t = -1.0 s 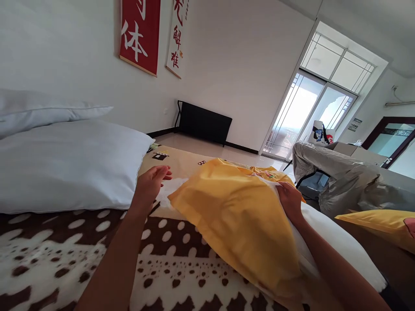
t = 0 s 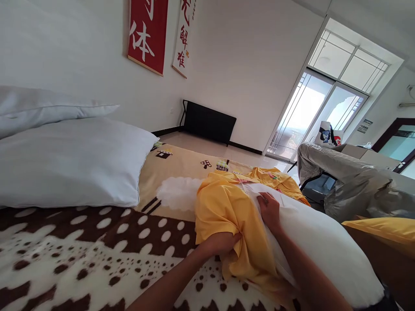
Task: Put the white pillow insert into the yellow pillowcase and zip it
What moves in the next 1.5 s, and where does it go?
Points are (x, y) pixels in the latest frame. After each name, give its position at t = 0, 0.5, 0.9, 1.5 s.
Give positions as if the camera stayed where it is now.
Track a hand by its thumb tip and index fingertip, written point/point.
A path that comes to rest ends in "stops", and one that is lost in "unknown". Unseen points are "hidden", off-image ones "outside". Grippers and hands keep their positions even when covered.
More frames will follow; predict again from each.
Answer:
yellow pillowcase: (237, 226) (219, 229) stops
left hand: (245, 239)/(237, 256) (198, 196)/(190, 206) unknown
right hand: (260, 196)/(257, 196) (254, 233)/(263, 238) (253, 233)/(248, 231) (255, 213)/(255, 211)

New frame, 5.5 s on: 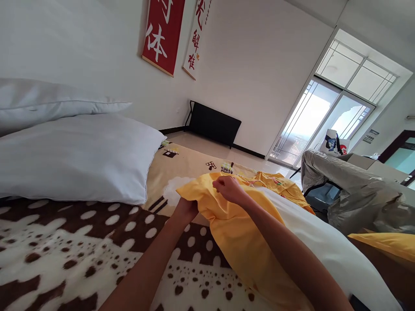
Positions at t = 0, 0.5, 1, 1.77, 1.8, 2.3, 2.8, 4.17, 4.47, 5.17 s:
left hand: (202, 186)/(204, 179) (208, 193)/(207, 191) (206, 191)/(208, 191) (208, 191)/(208, 194) (208, 192)/(208, 194) (206, 192)/(209, 193) (207, 193)/(207, 197) (202, 193)/(204, 191) unknown
right hand: (214, 185)/(219, 193) (211, 183)/(213, 188) (211, 182)/(215, 188) (209, 184)/(214, 191) (209, 184)/(214, 191) (207, 187)/(212, 193) (211, 188)/(212, 193) (201, 190)/(206, 196) (204, 188)/(210, 195) (207, 185)/(209, 191)

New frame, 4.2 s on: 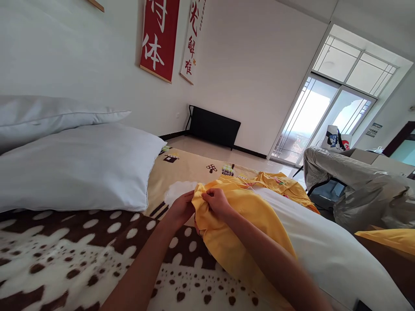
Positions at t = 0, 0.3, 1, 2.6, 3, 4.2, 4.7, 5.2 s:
yellow pillowcase: (241, 235) (240, 235) (244, 235) (270, 219) (299, 227) (287, 205) (275, 200) (266, 195)
white pillow insert: (321, 246) (321, 246) (323, 248) (369, 265) (402, 301) outside (404, 283) (387, 276)
right hand: (200, 194)/(204, 199) (202, 192)/(209, 198) (206, 189)/(208, 194) (300, 210)/(291, 208) (338, 221)/(334, 223) (325, 241)/(319, 249) (317, 231)/(310, 227) (320, 237)/(310, 221)

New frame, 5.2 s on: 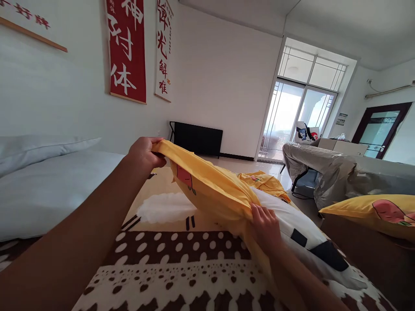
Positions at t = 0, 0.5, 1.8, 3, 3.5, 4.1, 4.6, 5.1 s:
yellow pillowcase: (214, 192) (213, 229) (214, 223) (202, 207) (211, 212) (200, 229) (203, 231) (207, 226)
white pillow insert: (298, 235) (298, 195) (286, 189) (285, 220) (300, 235) (284, 234) (284, 232) (283, 224)
right hand: (257, 217)/(251, 207) (245, 187)/(244, 186) (253, 198)/(245, 183) (247, 230)/(233, 219) (250, 219)/(241, 209) (260, 274)/(249, 252) (232, 233)/(235, 228) (238, 227)/(233, 225)

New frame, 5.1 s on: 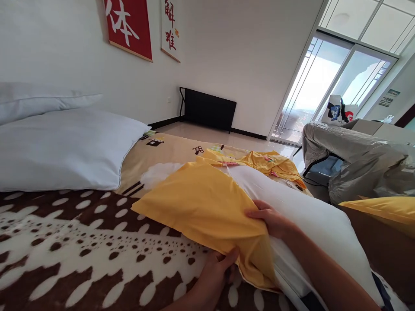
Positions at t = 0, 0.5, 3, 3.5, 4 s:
yellow pillowcase: (207, 207) (214, 205) (206, 229) (203, 223) (213, 218)
white pillow insert: (308, 225) (304, 229) (304, 232) (299, 219) (304, 223)
left hand: (238, 249)/(231, 268) (226, 243)/(226, 259) (150, 199)/(137, 206) (182, 170)/(174, 177) (132, 175)/(136, 185)
right hand: (246, 216)/(239, 210) (248, 211)/(240, 211) (233, 195)/(236, 195) (226, 184)/(228, 187) (233, 178)/(237, 182)

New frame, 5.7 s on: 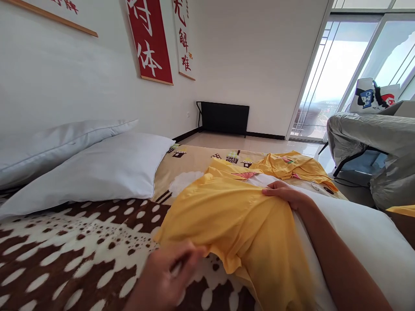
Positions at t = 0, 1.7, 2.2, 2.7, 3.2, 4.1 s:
yellow pillowcase: (240, 229) (217, 194) (213, 206) (201, 200) (210, 203) (180, 219)
white pillow insert: (350, 246) (323, 238) (303, 236) (270, 245) (290, 238) (311, 229)
left hand: (195, 228)/(187, 240) (179, 152)/(192, 156) (169, 172)/(181, 168) (128, 161)/(148, 167) (179, 182)/(186, 162) (147, 171)/(154, 176)
right hand: (261, 194)/(268, 198) (346, 170)/(364, 188) (226, 149)/(222, 142) (235, 126)/(242, 136) (244, 130)/(251, 140) (226, 204)/(222, 208)

